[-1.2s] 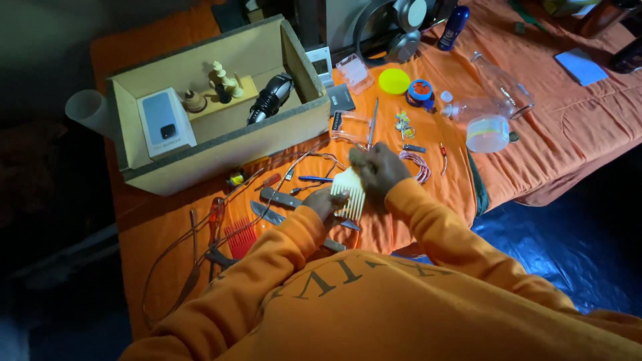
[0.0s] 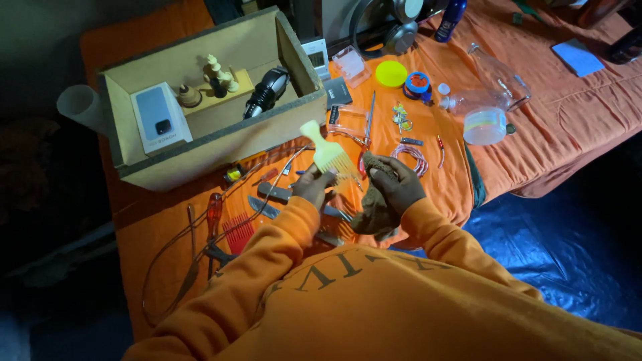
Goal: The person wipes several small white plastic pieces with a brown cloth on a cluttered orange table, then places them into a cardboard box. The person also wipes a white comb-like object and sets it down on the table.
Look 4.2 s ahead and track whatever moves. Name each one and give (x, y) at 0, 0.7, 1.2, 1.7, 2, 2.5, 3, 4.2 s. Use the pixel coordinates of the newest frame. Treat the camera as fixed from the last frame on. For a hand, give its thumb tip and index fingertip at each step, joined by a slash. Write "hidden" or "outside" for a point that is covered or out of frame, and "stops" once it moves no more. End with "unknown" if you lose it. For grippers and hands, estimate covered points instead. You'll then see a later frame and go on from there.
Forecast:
cream-white afro comb: (330, 157) (350, 166) (350, 156) (354, 166) (348, 155) (350, 154) (353, 158) (355, 168)
brown cloth: (374, 206) (394, 192) (359, 175) (375, 152) (358, 191) (369, 189) (387, 193) (378, 155)
left hand: (333, 173)/(329, 162) (336, 166)/(333, 161) (340, 171)/(337, 165) (346, 179)/(342, 167) (337, 174)/(333, 165) (341, 175)/(338, 163) (333, 168)/(337, 163) (344, 183)/(342, 170)
right hand: (369, 174)/(370, 159) (382, 159)/(390, 144) (359, 183)/(351, 164) (369, 156)/(362, 146) (354, 184)/(346, 164) (363, 179)/(347, 158) (386, 156)/(389, 148) (374, 149)/(370, 142)

